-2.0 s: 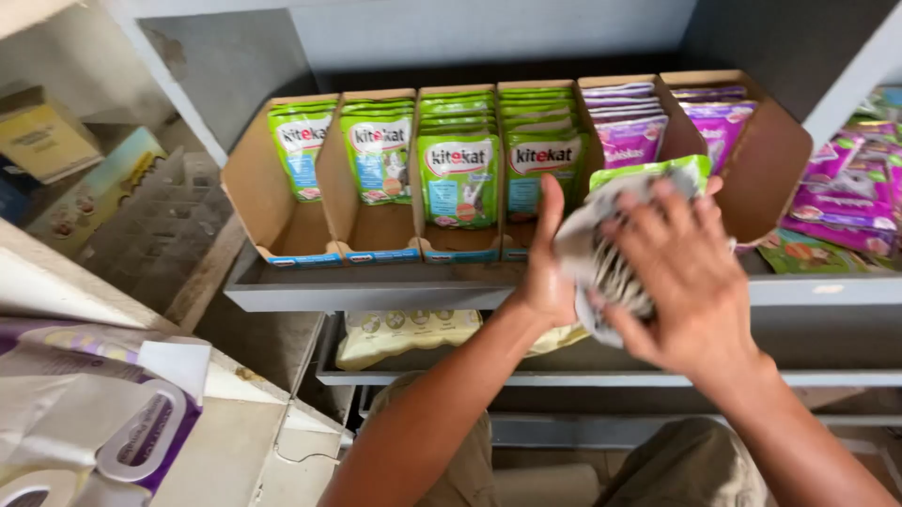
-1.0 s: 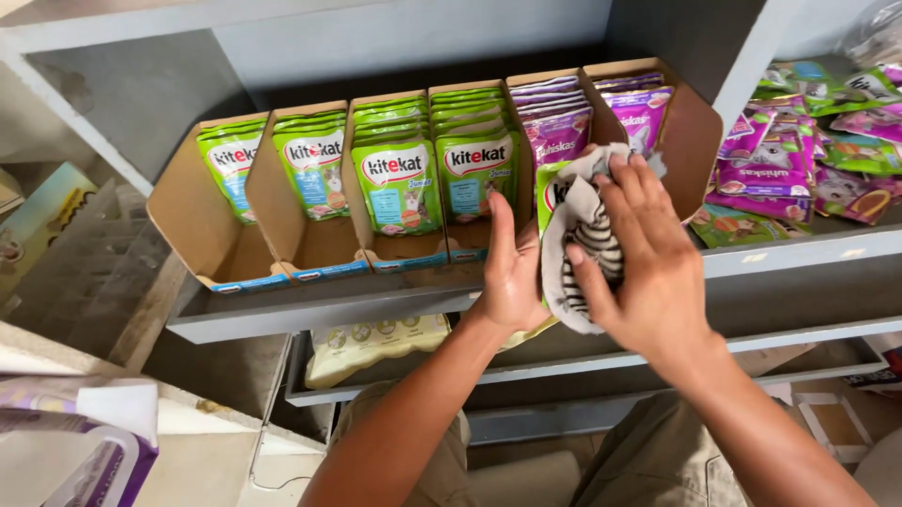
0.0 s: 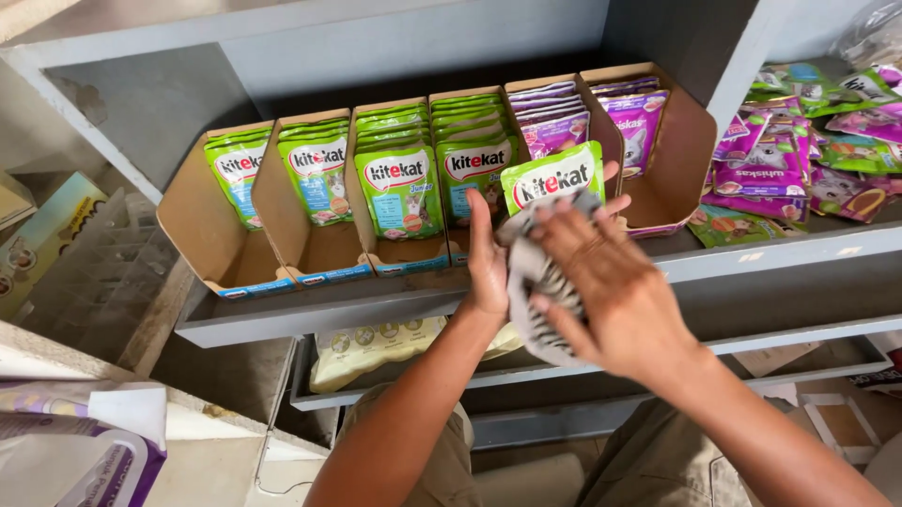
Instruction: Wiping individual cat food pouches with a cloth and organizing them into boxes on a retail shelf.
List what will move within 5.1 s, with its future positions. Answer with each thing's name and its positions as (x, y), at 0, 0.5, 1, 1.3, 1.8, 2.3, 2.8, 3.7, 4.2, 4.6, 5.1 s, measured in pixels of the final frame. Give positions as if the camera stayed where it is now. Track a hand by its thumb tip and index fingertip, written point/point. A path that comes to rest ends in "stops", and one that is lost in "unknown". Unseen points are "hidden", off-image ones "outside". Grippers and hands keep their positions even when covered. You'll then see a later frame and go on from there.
green Kitekat Junior pouch: (558, 194) (564, 195) (567, 197) (552, 209) (552, 197) (548, 208) (533, 205) (537, 202) (519, 201) stops
grey and striped cloth: (547, 282) (547, 281) (541, 262) (533, 300) (554, 278) (568, 266) (558, 270) (568, 258) (540, 303) (564, 275) (580, 270)
left hand: (467, 195)/(584, 158) (475, 195)/(594, 166) (489, 210)/(581, 176) (463, 190)/(576, 159) (487, 195)/(557, 169) (500, 187)/(563, 139) (498, 194)/(574, 156) (505, 191)/(558, 158) (465, 174)/(533, 128) (469, 177)/(541, 131) (469, 180)/(542, 136)
right hand: (533, 295)/(543, 226) (531, 309)/(537, 230) (516, 301)/(528, 222) (521, 329)/(525, 257) (545, 301)/(562, 219) (558, 281)/(584, 208) (552, 286)/(564, 213) (560, 272)/(574, 205) (544, 333)/(546, 257) (559, 313)/(566, 242) (575, 303)/(576, 231)

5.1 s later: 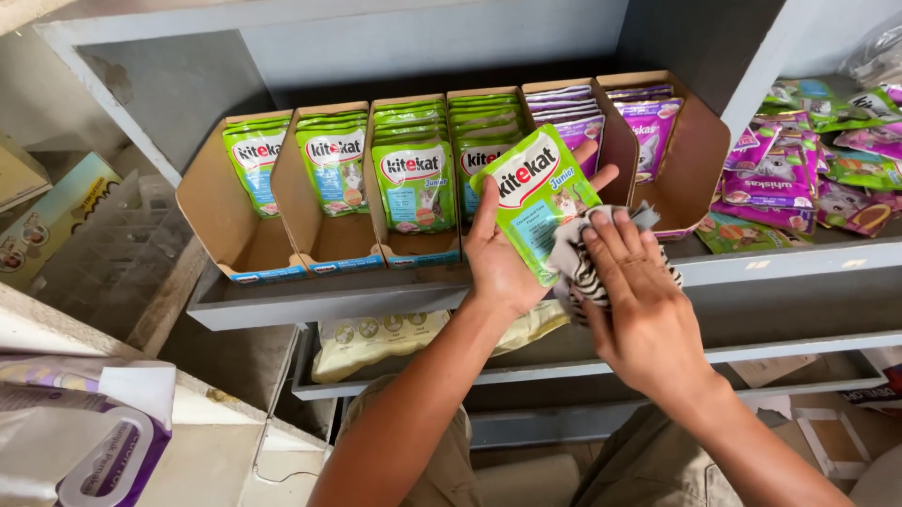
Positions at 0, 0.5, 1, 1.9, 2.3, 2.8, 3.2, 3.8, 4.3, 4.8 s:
green Kitekat Junior pouch: (543, 201) (542, 201) (542, 203) (719, 231) (631, 250) (567, 223) (571, 182) (615, 209) (613, 183) (604, 169)
grey and striped cloth: (595, 268) (577, 280) (568, 293) (780, 287) (679, 248) (607, 239) (566, 256) (670, 267) (583, 243) (582, 240)
left hand: (490, 175)/(562, 136) (487, 175)/(559, 133) (489, 178)/(558, 135) (687, 191)/(770, 180) (572, 195)/(688, 210) (512, 182)/(621, 180) (494, 188)/(593, 186) (575, 201)/(586, 182) (526, 188)/(607, 177) (519, 187)/(591, 174)
right hand: (588, 300)/(592, 228) (584, 311)/(579, 237) (568, 335)/(561, 260) (737, 309)/(792, 238) (653, 258)/(689, 183) (589, 246)/(600, 172) (547, 279)/(564, 202) (644, 246)/(650, 268) (556, 277)/(556, 212) (562, 273)/(566, 205)

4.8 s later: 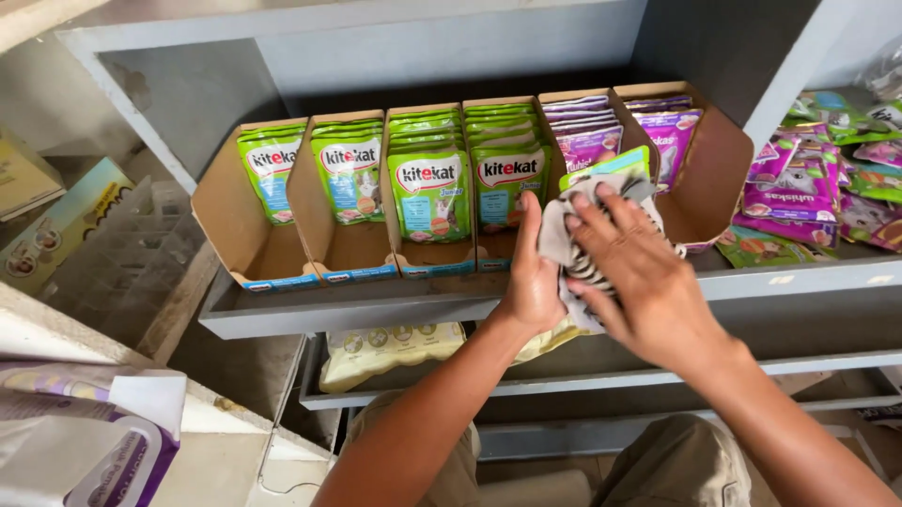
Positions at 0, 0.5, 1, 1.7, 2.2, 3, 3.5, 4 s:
green Kitekat Junior pouch: (609, 183) (603, 179) (663, 198) outside outside outside outside outside
grey and striped cloth: (589, 253) (609, 250) (661, 268) outside outside outside outside outside
left hand: (525, 201)/(596, 188) (563, 198)/(598, 210) (600, 201)/(672, 198) (871, 210)/outside outside outside outside outside
right hand: (569, 287)/(573, 219) (572, 289)/(574, 234) (624, 291)/(647, 222) (899, 381)/outside outside outside outside outside

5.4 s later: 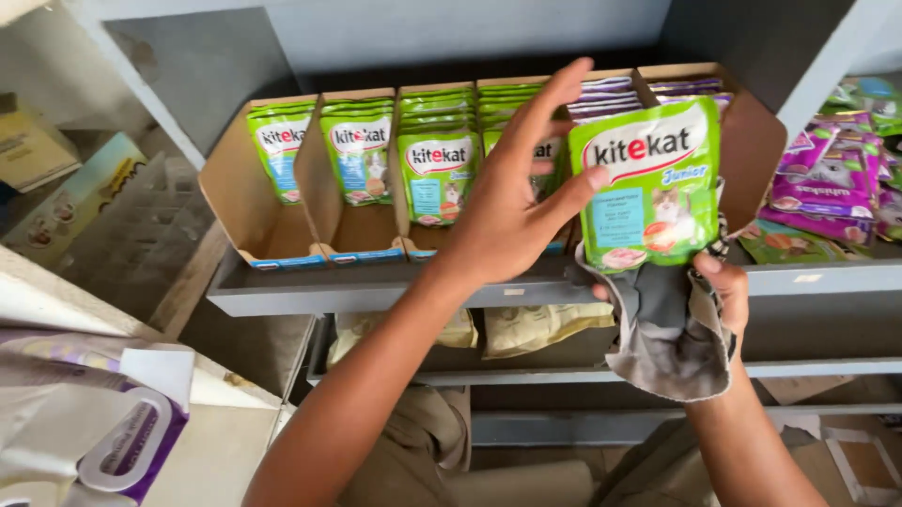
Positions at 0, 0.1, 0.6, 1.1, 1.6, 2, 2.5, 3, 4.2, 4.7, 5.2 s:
green Kitekat Junior pouch: (648, 186) (601, 192) (426, 84) (420, 107) (437, 164) (436, 178) (441, 190) stops
grey and striped cloth: (665, 327) (632, 327) (687, 244) (524, 279) (484, 261) (484, 259) (489, 253) (485, 255) (695, 443) (669, 463) (664, 455)
left hand: (602, 181)/(577, 69) (562, 194)/(594, 98) (391, 74)/(374, 54) (392, 102)/(409, 49) (396, 133)/(433, 105) (420, 150)/(428, 117) (453, 239)/(462, 237) (460, 227)/(472, 223) (780, 253)/(726, 269) (866, 158)/(856, 102) (887, 177)/(835, 141)
right hand: (700, 265)/(640, 209) (656, 266)/(597, 215) (688, 207)/(680, 193) (515, 279)/(502, 227) (471, 265)/(478, 224) (470, 262)/(483, 227) (469, 269)/(485, 231) (464, 269)/(483, 233) (684, 425)/(681, 399) (659, 445)/(655, 414) (656, 443)/(638, 407)

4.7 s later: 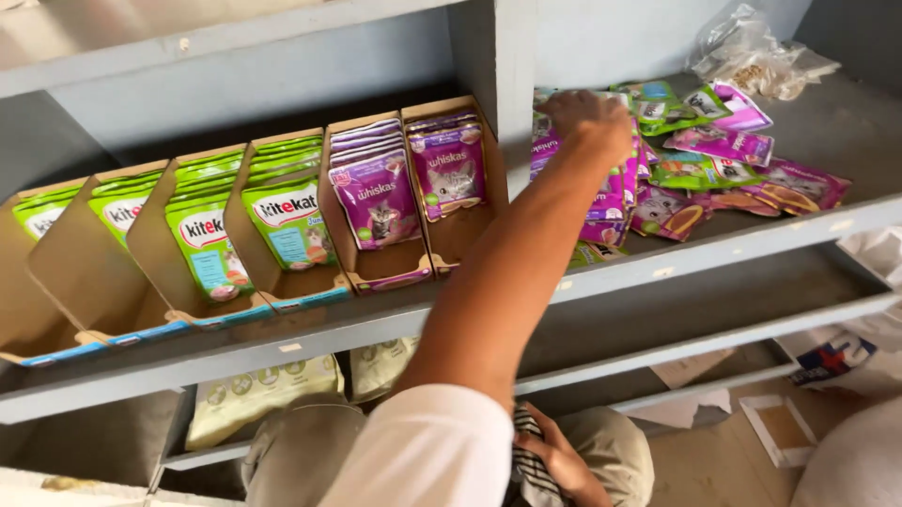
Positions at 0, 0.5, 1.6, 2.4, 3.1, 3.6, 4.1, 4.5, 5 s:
grey and striped cloth: (531, 453) (519, 447) (527, 442) (558, 418) (316, 277) (330, 271) (304, 263) (296, 287) (287, 309)
purple Whiskas pouch: (545, 141) (545, 141) (577, 198) (384, 238) (318, 206) (307, 239) (286, 241) (324, 224) (298, 218)
left hand: (609, 150)/(595, 103) (621, 164)/(588, 138) (556, 201)/(599, 172) (333, 189)/(425, 178) (258, 229)/(350, 208) (244, 227)/(361, 204) (237, 240)/(331, 215) (255, 237)/(331, 227) (256, 232)/(319, 211)
right hand: (516, 439)/(522, 408) (505, 438)/(500, 406) (513, 424)/(521, 405) (570, 406)/(549, 396) (297, 305)/(308, 241) (325, 294)/(314, 231) (295, 285)/(295, 212) (292, 312)/(274, 243) (289, 309)/(296, 239)

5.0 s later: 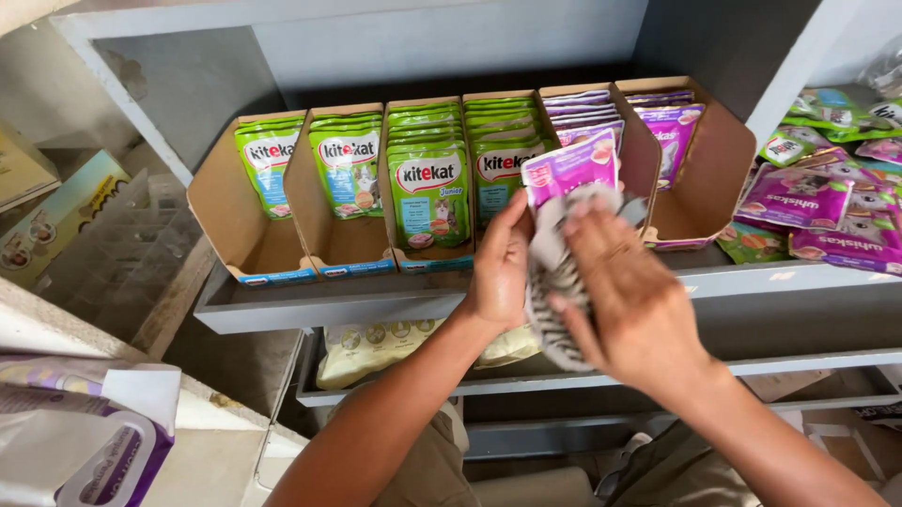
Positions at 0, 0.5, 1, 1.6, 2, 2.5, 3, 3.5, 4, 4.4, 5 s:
grey and striped cloth: (564, 282) (598, 247) (595, 247) (604, 272) (585, 305) (818, 308) outside (839, 319) (754, 311) (728, 281) (743, 326)
purple Whiskas pouch: (575, 190) (572, 198) (561, 215) (584, 217) (601, 208) (838, 241) outside (873, 252) (823, 232) (708, 228) (750, 225)
left hand: (508, 200)/(572, 187) (511, 200)/(604, 188) (501, 209)/(598, 200) (520, 206)/(597, 184) (548, 210)/(595, 205) (738, 228)/(871, 245) (827, 273)/outside (742, 254)/(866, 276) (681, 226)/(812, 253) (635, 218)/(759, 237) (711, 238)/(744, 237)
right hand: (563, 282)/(591, 211) (585, 261)/(597, 193) (583, 260)/(605, 186) (593, 290)/(614, 227) (593, 325)/(589, 255) (798, 333)/(862, 257) (892, 378)/outside (809, 356)/(838, 282) (749, 332)/(777, 259) (706, 302)/(742, 228) (725, 349)/(745, 267)

